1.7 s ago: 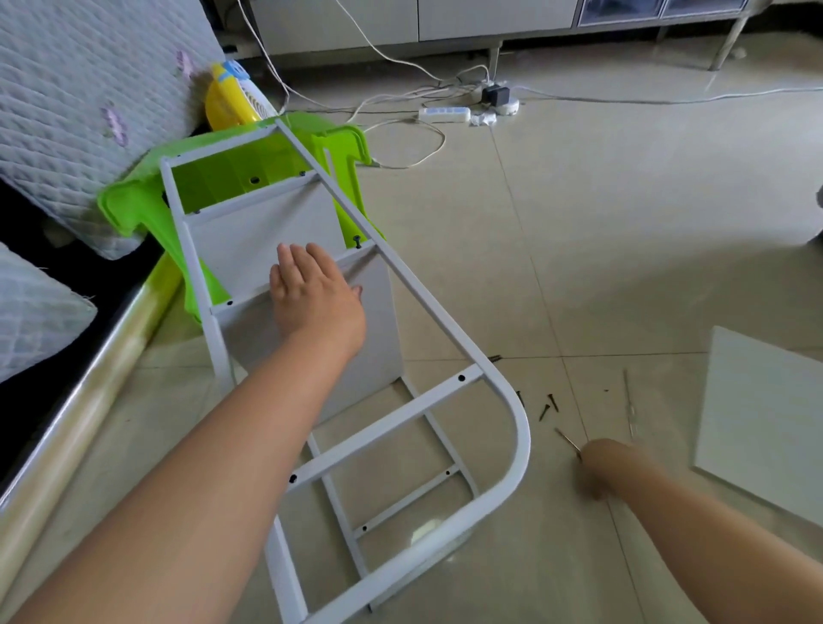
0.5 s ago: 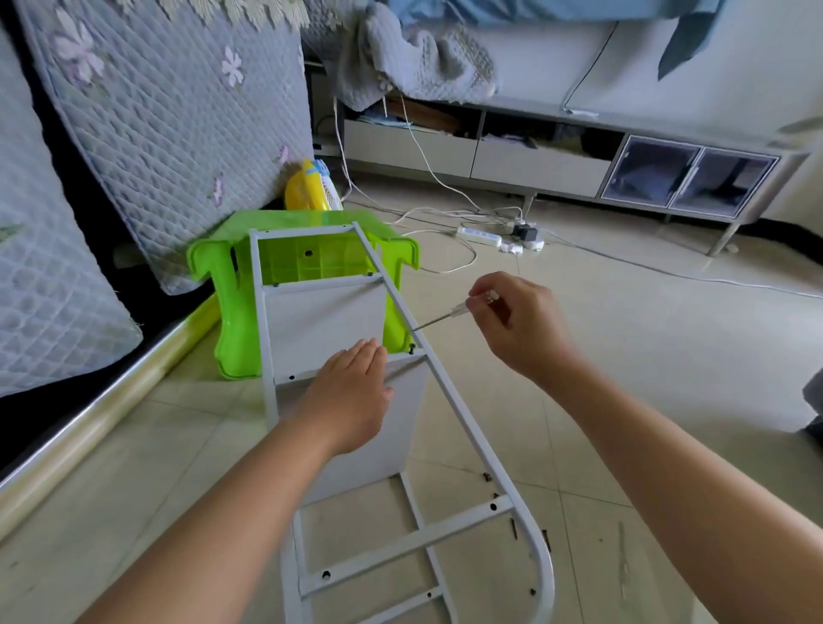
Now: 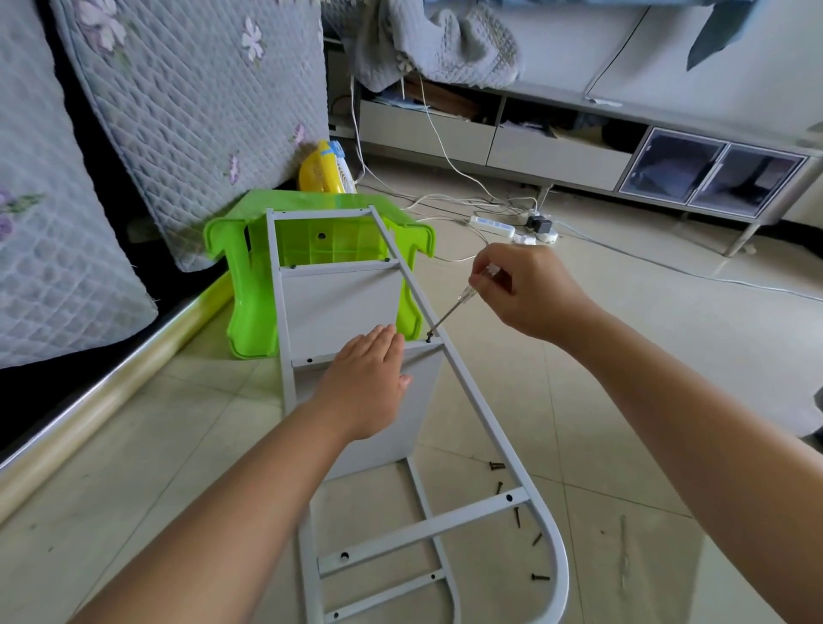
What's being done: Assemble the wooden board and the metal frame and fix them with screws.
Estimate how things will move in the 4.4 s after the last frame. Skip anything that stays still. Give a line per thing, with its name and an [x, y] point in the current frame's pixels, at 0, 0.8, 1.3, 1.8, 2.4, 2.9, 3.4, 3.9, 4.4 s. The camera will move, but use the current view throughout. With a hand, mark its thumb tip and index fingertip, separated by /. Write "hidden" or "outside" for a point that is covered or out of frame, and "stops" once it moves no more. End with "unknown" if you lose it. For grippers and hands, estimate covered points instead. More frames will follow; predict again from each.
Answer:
clear-handled screwdriver: [467, 295] [455, 292] [458, 288] [460, 291] [450, 291] [456, 292] [453, 294] stops
right hand: [473, 272]/[472, 273] [449, 263]/[451, 267] [451, 263]/[459, 268] [453, 265]/[457, 265] [448, 261]/[445, 268] [457, 266]/[444, 270] [455, 269]/[441, 273] [453, 271]/[442, 277] [448, 271]/[439, 276]

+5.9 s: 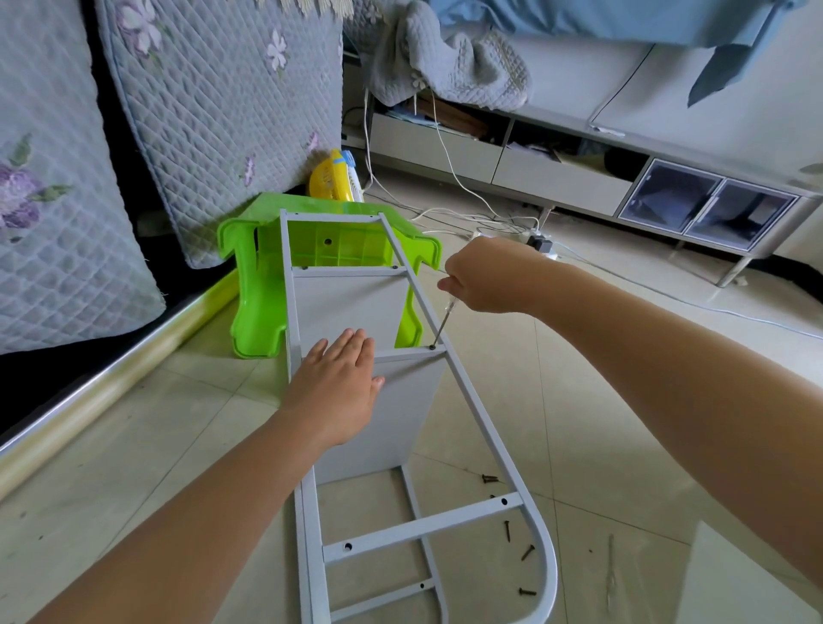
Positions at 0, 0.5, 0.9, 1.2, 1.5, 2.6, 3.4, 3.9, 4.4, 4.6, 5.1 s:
clear-handled screwdriver: [453, 302] [455, 300] [448, 301] [454, 302] [447, 303] [455, 313] [445, 310] [448, 316] [546, 380] [527, 447] [487, 595]
left hand: [378, 366]/[371, 323] [379, 366]/[371, 323] [378, 367]/[371, 324] [380, 370]/[374, 326] [382, 370]/[376, 327] [377, 364]/[375, 325] [345, 356]/[359, 356] [350, 360]/[361, 358] [413, 375]/[404, 334] [450, 380]/[449, 333] [446, 381]/[447, 332]
right hand: [437, 273]/[462, 278] [452, 276]/[462, 274] [446, 282]/[449, 278] [449, 268]/[460, 277] [446, 282]/[445, 285] [448, 291]/[459, 293] [439, 287]/[463, 299] [455, 288]/[457, 294] [574, 395]/[559, 407] [552, 519]/[540, 524] [503, 622]/outside

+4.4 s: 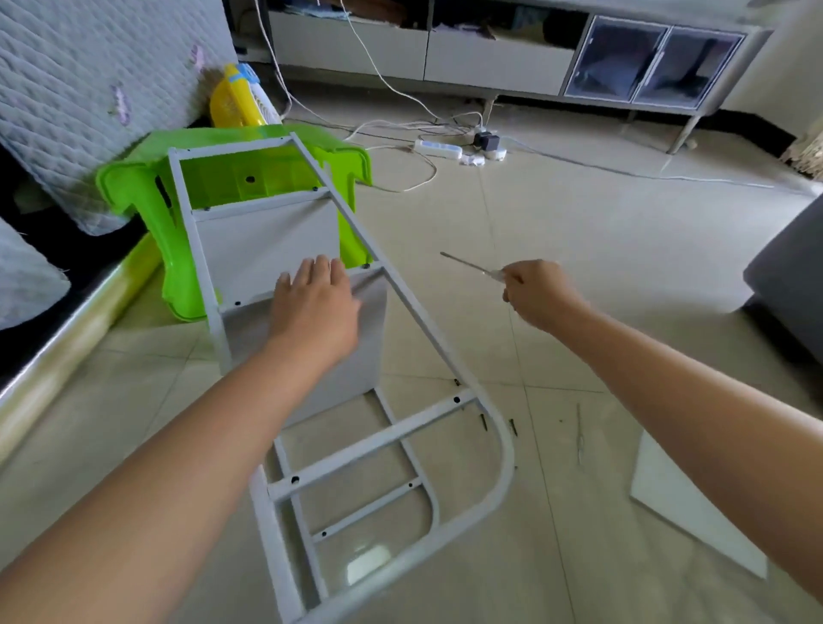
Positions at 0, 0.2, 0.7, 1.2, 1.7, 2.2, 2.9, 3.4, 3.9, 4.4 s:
clear-handled screwdriver: [489, 272] [482, 342] [470, 478] [460, 469] stops
white metal shelf frame with boards: [334, 354] [333, 362] [328, 361] [330, 362] [332, 365] [319, 362] [320, 362] [319, 354] stops
black screw: [507, 467] [507, 467] [507, 467] [485, 392] [457, 299] [283, 264] [263, 287] [241, 294] [236, 299] [231, 289]
left hand: [348, 294]/[330, 254] [388, 292]/[379, 243] [384, 293]/[376, 242] [382, 295]/[378, 242] [335, 291]/[349, 244] [236, 314]/[227, 317] [235, 328]/[212, 272] [234, 319]/[213, 263] [231, 323]/[211, 262] [234, 320]/[206, 259]
right hand: [518, 279]/[505, 296] [517, 401]/[508, 408] [487, 496]/[486, 504] [503, 481]/[491, 471] [470, 296]/[459, 293] [294, 248]/[280, 246] [279, 278]/[269, 279] [263, 288]/[258, 296] [229, 283]/[234, 288] [241, 292]/[231, 269]

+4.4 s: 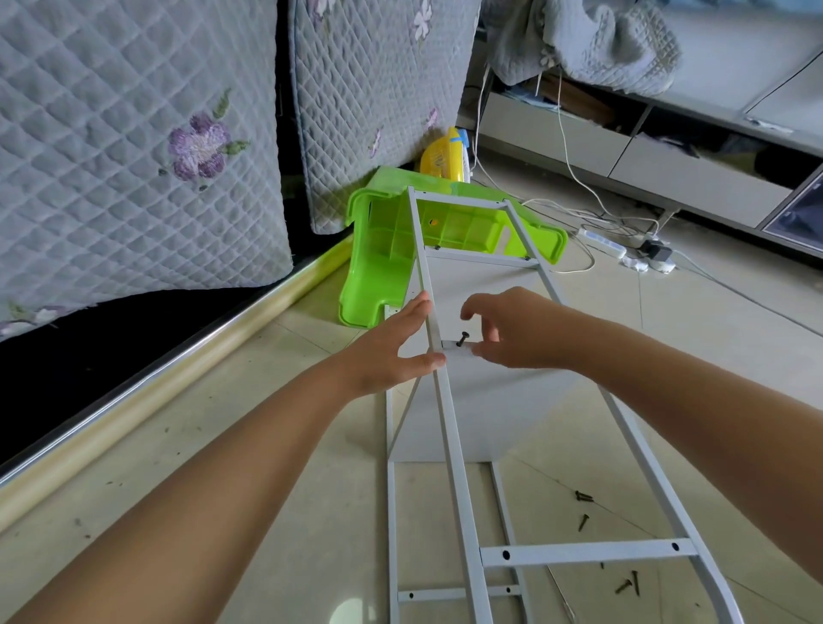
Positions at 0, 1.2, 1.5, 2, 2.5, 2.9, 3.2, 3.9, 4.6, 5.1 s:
clear-handled screwdriver: [561, 593] [561, 593] [561, 593] [561, 593] [603, 461] [645, 328] [542, 303] [526, 277] [508, 279] [490, 267]
white metal shelf frame with boards: [505, 417] [504, 412] [504, 416] [499, 422] [500, 422] [503, 421] [511, 415] [507, 398] stops
black screw: [463, 338] [463, 338] [463, 338] [463, 338] [463, 338] [463, 338] [463, 338] [463, 338] [463, 338] [456, 321]
left hand: [444, 359]/[434, 295] [454, 321]/[442, 328] [517, 355]/[503, 317] [549, 392]/[552, 333] [551, 391]/[554, 334] [537, 391]/[542, 330] [521, 375]/[522, 322] [441, 336]/[434, 294] stops
right hand: [464, 339]/[456, 313] [570, 387]/[560, 375] [606, 369]/[579, 351] [590, 558]/[585, 557] [616, 562]/[616, 576] [691, 352]/[669, 360] [583, 316]/[577, 318] [574, 270]/[554, 265] [541, 255]/[528, 261] [500, 223]/[509, 237]

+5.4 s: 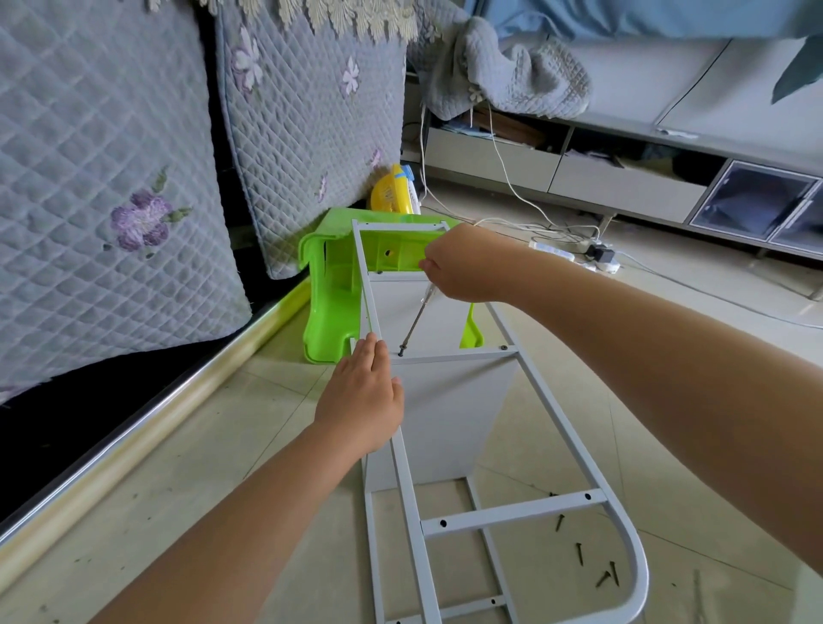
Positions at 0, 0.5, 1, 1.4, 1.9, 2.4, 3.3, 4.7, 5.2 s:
clear-handled screwdriver: [428, 293] [424, 296] [423, 302] [421, 301] [420, 299] [414, 302] [419, 309] [423, 312] [416, 307]
right hand: [420, 242]/[441, 275] [405, 267]/[451, 282] [400, 261]/[442, 281] [413, 273]/[429, 276] [412, 265]/[425, 274] [405, 273]/[423, 280] [417, 286]/[421, 278] [427, 298]/[417, 290] [403, 279]/[438, 285]

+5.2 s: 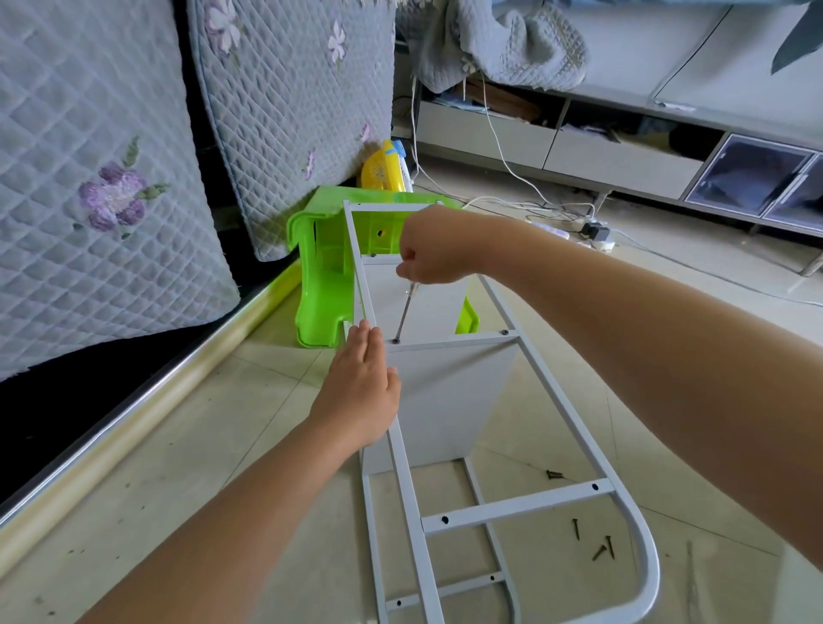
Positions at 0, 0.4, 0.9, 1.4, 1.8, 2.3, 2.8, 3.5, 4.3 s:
clear-handled screwdriver: [413, 286] [421, 296] [429, 298] [403, 297] [428, 297] [414, 299] [490, 298] [613, 393] [585, 578]
white metal shelf frame with boards: [457, 405] [459, 410] [456, 411] [455, 406] [456, 406] [452, 397] [455, 407] [467, 427] [453, 441]
left hand: [386, 359]/[372, 317] [388, 365]/[370, 322] [383, 366]/[370, 325] [383, 361]/[370, 321] [385, 363]/[371, 322] [383, 357]/[369, 319] [393, 353]/[371, 325] [527, 366]/[494, 328] [544, 397]/[519, 355]
right hand: [397, 257]/[435, 263] [423, 274]/[420, 279] [436, 271]/[454, 294] [389, 266]/[416, 271] [425, 272]/[443, 273] [410, 264]/[429, 285] [508, 282]/[504, 315] [625, 402]/[609, 397] [609, 587]/[595, 577]

